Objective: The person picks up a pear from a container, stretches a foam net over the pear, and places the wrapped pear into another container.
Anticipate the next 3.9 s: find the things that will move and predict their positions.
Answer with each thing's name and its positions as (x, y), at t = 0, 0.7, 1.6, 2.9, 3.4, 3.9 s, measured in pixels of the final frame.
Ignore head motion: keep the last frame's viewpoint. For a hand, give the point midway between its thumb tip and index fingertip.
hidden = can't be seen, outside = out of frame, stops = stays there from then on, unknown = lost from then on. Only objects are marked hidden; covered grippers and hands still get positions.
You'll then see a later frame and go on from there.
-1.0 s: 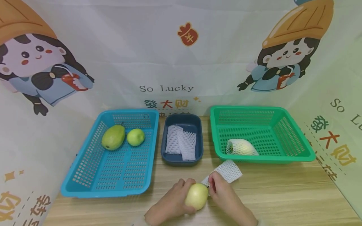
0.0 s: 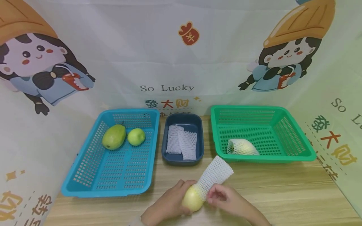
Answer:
pale yellow pear: (193, 198) (188, 199) (188, 195) (186, 191) (188, 190) (186, 188)
white foam net: (214, 176) (207, 183) (191, 181) (189, 192) (190, 194) (184, 184)
left hand: (189, 191) (183, 191) (178, 184) (172, 187) (172, 184) (175, 180)
right hand: (201, 193) (195, 188) (193, 185) (193, 187) (192, 183) (191, 178)

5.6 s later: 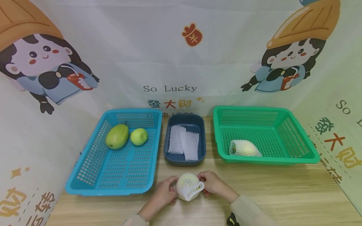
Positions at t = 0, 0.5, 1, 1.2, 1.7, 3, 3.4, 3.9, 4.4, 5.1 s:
pale yellow pear: (188, 186) (188, 186) (189, 187) (190, 190) (190, 197) (190, 200) (191, 196) (190, 190) (188, 195) (187, 195)
white foam net: (189, 187) (189, 188) (190, 190) (191, 194) (190, 199) (190, 199) (191, 193) (189, 187) (187, 192) (187, 193)
left hand: (174, 183) (175, 183) (176, 177) (178, 177) (177, 182) (175, 191) (181, 189) (179, 184) (180, 196) (179, 202)
right hand: (193, 180) (192, 177) (191, 170) (189, 173) (191, 181) (194, 188) (192, 189) (193, 183) (189, 190) (191, 195)

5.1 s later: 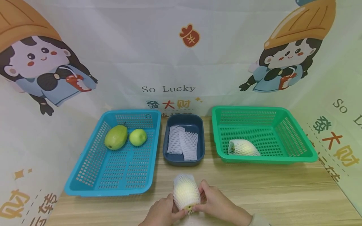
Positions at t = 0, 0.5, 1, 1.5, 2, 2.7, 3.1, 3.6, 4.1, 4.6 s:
pale yellow pear: (187, 195) (187, 196) (188, 197) (188, 197) (188, 196) (192, 189) (196, 185) (201, 178) (220, 153) (247, 129)
white foam net: (186, 193) (187, 195) (187, 196) (188, 197) (188, 197) (192, 191) (196, 188) (201, 180) (220, 153) (246, 129)
left hand: (178, 202) (178, 204) (172, 209) (178, 211) (180, 211) (184, 208) (187, 208) (182, 200) (176, 192) (175, 192)
right hand: (190, 195) (190, 197) (189, 197) (185, 191) (190, 193) (194, 182) (195, 179) (196, 169) (216, 146) (239, 125)

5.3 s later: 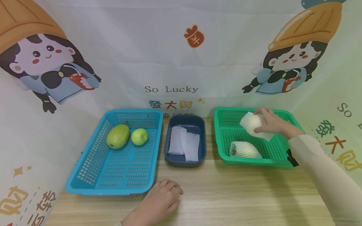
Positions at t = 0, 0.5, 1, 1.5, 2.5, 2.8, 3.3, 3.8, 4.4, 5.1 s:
pale yellow pear: (256, 125) (257, 137) (259, 141) (266, 144) stops
white foam net: (256, 126) (257, 137) (260, 141) (266, 145) stops
left hand: (177, 190) (170, 182) (166, 178) (164, 175) (164, 174) (163, 173) (159, 158) (137, 131) (138, 127) (142, 132)
right hand: (245, 122) (245, 133) (248, 136) (247, 136) (218, 151) (220, 156) stops

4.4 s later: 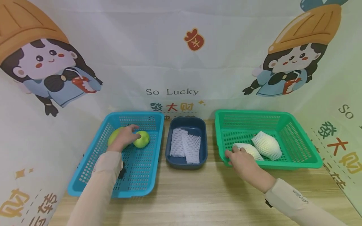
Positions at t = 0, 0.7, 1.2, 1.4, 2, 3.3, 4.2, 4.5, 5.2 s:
small round green pear: (141, 139) (143, 139) (145, 142) (144, 145) (144, 144) (183, 172) (194, 194) (193, 194) (191, 195)
left hand: (139, 130) (143, 134) (145, 138) (146, 140) (146, 139) (183, 169) (192, 188) (192, 188) (191, 175)

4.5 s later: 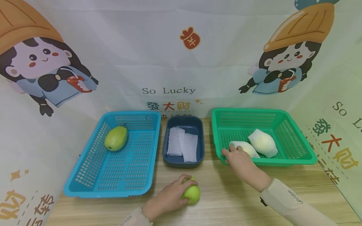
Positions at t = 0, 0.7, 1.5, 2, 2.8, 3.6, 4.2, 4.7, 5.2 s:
white foam net: (189, 147) (189, 147) (189, 147) (189, 147) (189, 147) (189, 142) (184, 140) (186, 139) (192, 147)
left hand: (189, 186) (189, 173) (180, 162) stops
right hand: (218, 155) (218, 156) (218, 155) (202, 143) (184, 150) (181, 150) (185, 144) (187, 139) (195, 147)

